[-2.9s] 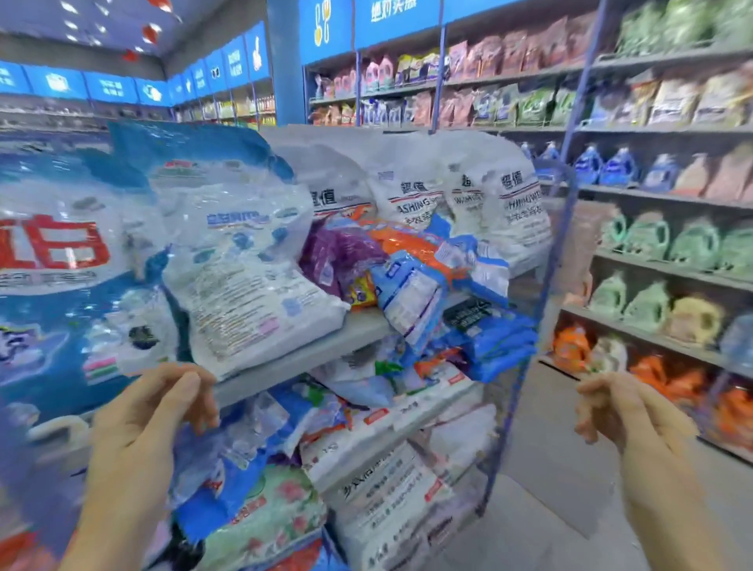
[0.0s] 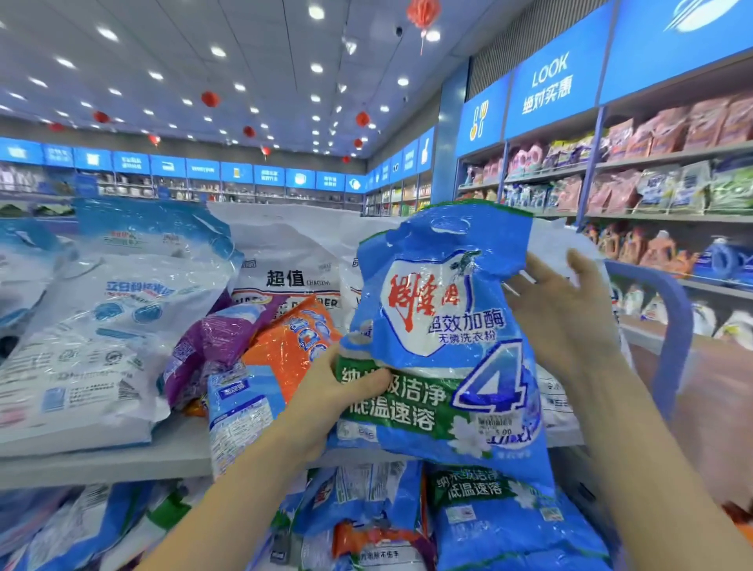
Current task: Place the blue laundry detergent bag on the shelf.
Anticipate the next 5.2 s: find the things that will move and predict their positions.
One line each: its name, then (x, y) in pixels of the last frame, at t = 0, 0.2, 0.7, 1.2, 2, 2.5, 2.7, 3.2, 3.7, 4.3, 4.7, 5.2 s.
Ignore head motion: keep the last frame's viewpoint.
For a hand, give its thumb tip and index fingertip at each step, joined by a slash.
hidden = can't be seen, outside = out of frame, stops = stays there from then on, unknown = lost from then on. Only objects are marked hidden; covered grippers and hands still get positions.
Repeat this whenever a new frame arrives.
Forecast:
blue Diao detergent bag: (441, 339) (417, 340) (378, 380) (254, 380) outside outside outside outside outside outside outside outside
left hand: (412, 399)/(393, 352) (383, 391)/(372, 351) (342, 441)/(329, 408) (175, 458)/(182, 427) unknown
right hand: (562, 244)/(507, 250) (485, 253)/(474, 267) (436, 242)/(455, 211) (198, 222)/(216, 239) outside outside outside outside outside outside outside outside

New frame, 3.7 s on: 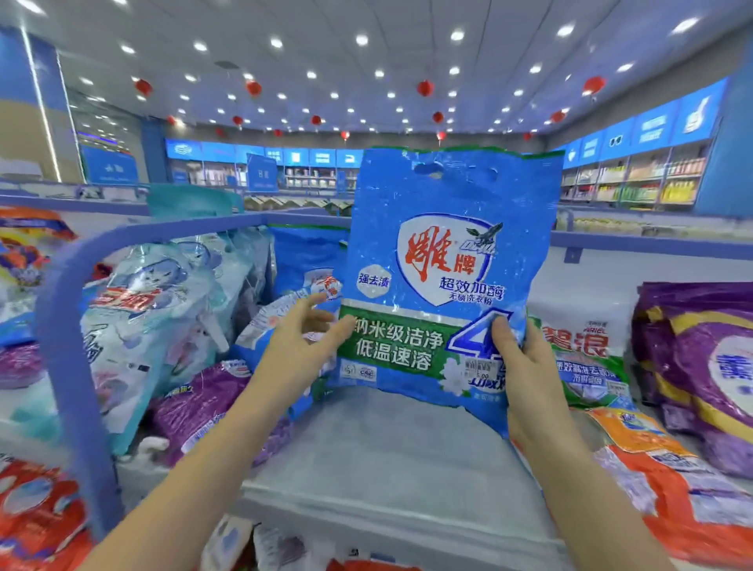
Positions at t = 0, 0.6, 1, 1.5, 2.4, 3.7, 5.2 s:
blue Diao detergent bag: (445, 283) (473, 266) (439, 311) (433, 327) hidden hidden (422, 323)
blue Diao detergent bag: (277, 333) (310, 330) (285, 293) (298, 302) (390, 313) (416, 340) (324, 266)
left hand: (359, 319)/(338, 300) (335, 354)/(314, 313) (282, 307)/(249, 289) (285, 296)/(255, 284) (351, 327)/(365, 322) (378, 440)/(377, 393) (303, 327)/(302, 306)
right hand: (492, 315)/(486, 306) (520, 283)/(509, 288) (486, 324)/(480, 324) (471, 331)/(473, 324) (466, 223)/(458, 223) (401, 190)/(411, 197) (354, 275)/(373, 295)

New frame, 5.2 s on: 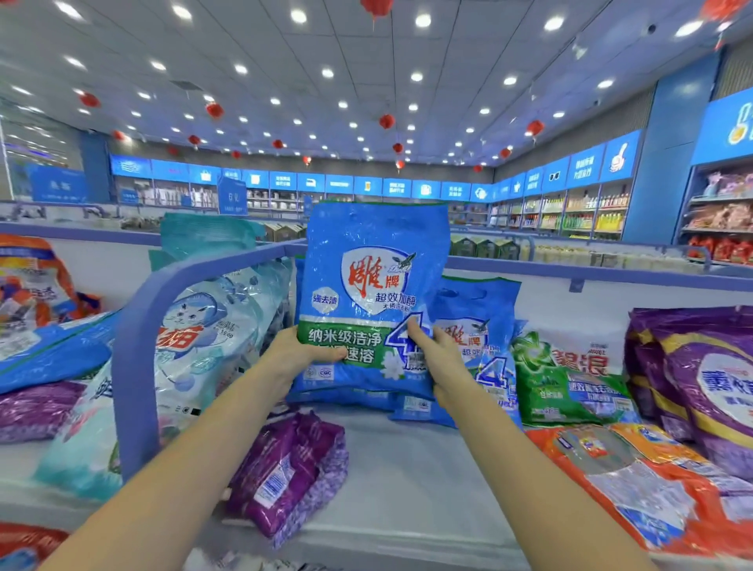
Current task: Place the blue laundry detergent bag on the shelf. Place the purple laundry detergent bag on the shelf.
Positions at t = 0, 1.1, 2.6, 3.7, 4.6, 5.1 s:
blue Diao detergent bag: (371, 300) (363, 337) (336, 338) stops
purple lavender detergent bag: (288, 471) (291, 462) (402, 414) (456, 385) (461, 335) (482, 339)
left hand: (345, 361)/(340, 339) (308, 485)/(293, 483) (338, 392)/(362, 353) (375, 394)/(398, 396) (443, 421)/(430, 394) (471, 441)/(431, 386)
right hand: (400, 308)/(404, 326) (391, 350)/(407, 344) (486, 329)/(475, 345) (484, 295)/(475, 317) (492, 228)/(504, 252) (519, 232)/(533, 257)

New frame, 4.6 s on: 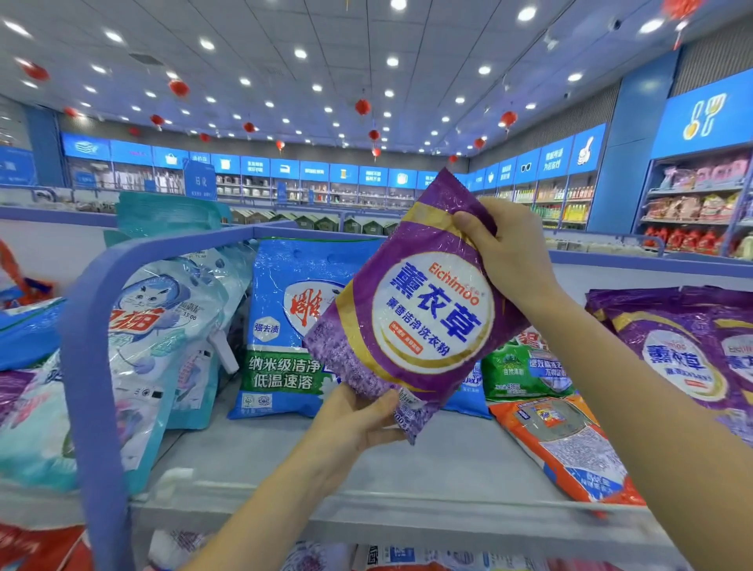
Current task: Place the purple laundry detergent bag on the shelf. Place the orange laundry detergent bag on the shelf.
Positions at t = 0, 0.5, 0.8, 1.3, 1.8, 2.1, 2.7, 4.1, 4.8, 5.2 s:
purple lavender detergent bag: (421, 308) (440, 314) (464, 306) (573, 364) (737, 381) outside outside outside stops
orange Tide detergent bag: (571, 450) (571, 450) (571, 450) (571, 450) (571, 450) (571, 450) (571, 450) (571, 450) (669, 432) (705, 388)
left hand: (407, 395)/(396, 370) (433, 412)/(397, 363) (409, 413)/(343, 329) (555, 403)/(559, 378) (751, 413)/(727, 389) outside outside (608, 427)/(629, 429) (510, 399)/(516, 401) (546, 396)/(499, 370)
right hand: (454, 209)/(466, 231) (481, 213)/(494, 237) (458, 212)/(468, 232) (513, 265)/(538, 235) outside outside outside outside/(743, 434) (625, 427)/(599, 405) (638, 337)/(625, 338)

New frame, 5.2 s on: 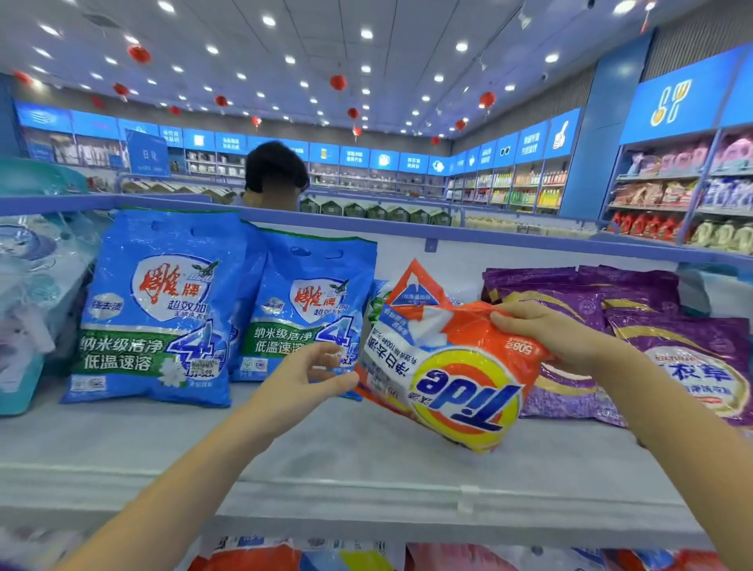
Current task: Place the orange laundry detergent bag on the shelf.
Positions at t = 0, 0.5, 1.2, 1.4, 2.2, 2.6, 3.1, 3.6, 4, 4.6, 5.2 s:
orange Tide detergent bag: (447, 365) (430, 386) (435, 353) (428, 343) (370, 394) (362, 394) (361, 392) (325, 335) (237, 363) hidden hidden
left hand: (368, 376)/(350, 349) (400, 361)/(403, 353) (394, 341)/(374, 319) (397, 370)/(393, 352) (356, 347)/(356, 316) (333, 316)/(336, 313) (320, 281)/(321, 288) (278, 354)/(285, 344) (183, 388)/(176, 384) unknown
right hand: (483, 315)/(471, 316) (470, 318)/(457, 303) (468, 275)/(465, 277) (469, 274)/(473, 278) (421, 323)/(423, 330) (390, 332)/(397, 304) (403, 313)/(403, 319) (344, 234)/(354, 256) (268, 236)/(304, 256) outside unknown

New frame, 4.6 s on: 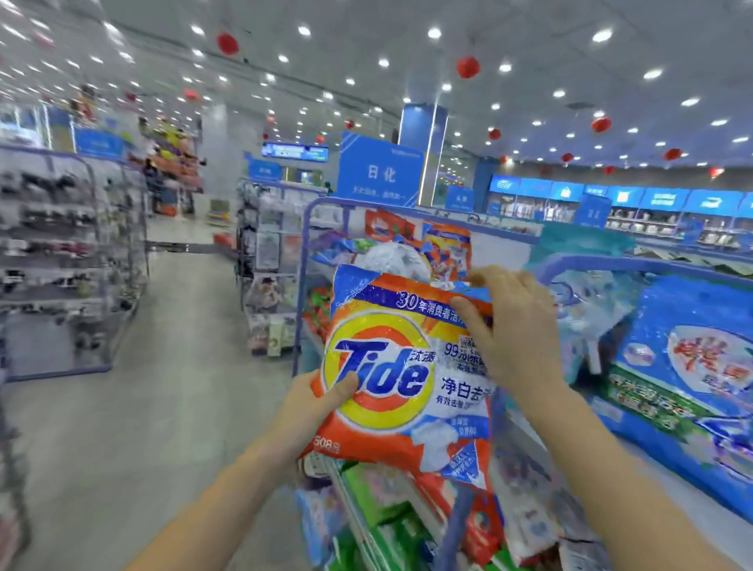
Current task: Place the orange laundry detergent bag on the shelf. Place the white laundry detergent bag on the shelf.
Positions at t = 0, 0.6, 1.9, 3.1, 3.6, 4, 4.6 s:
orange Tide detergent bag: (406, 374) (267, 268) (395, 211) (386, 222) stops
white washing powder bag: (394, 261) (394, 261) (394, 261) (384, 271) (393, 262) (400, 259) (410, 253)
left hand: (370, 396)/(370, 378) (237, 277)/(260, 286) (393, 211)/(399, 215) (377, 214)/(381, 214) (365, 218)/(368, 217) (375, 227)/(391, 227) (396, 214)/(403, 222)
right hand: (457, 293)/(471, 284) (298, 281)/(312, 282) (411, 216)/(405, 220) (362, 277)/(386, 260) (385, 235)/(389, 251) unknown

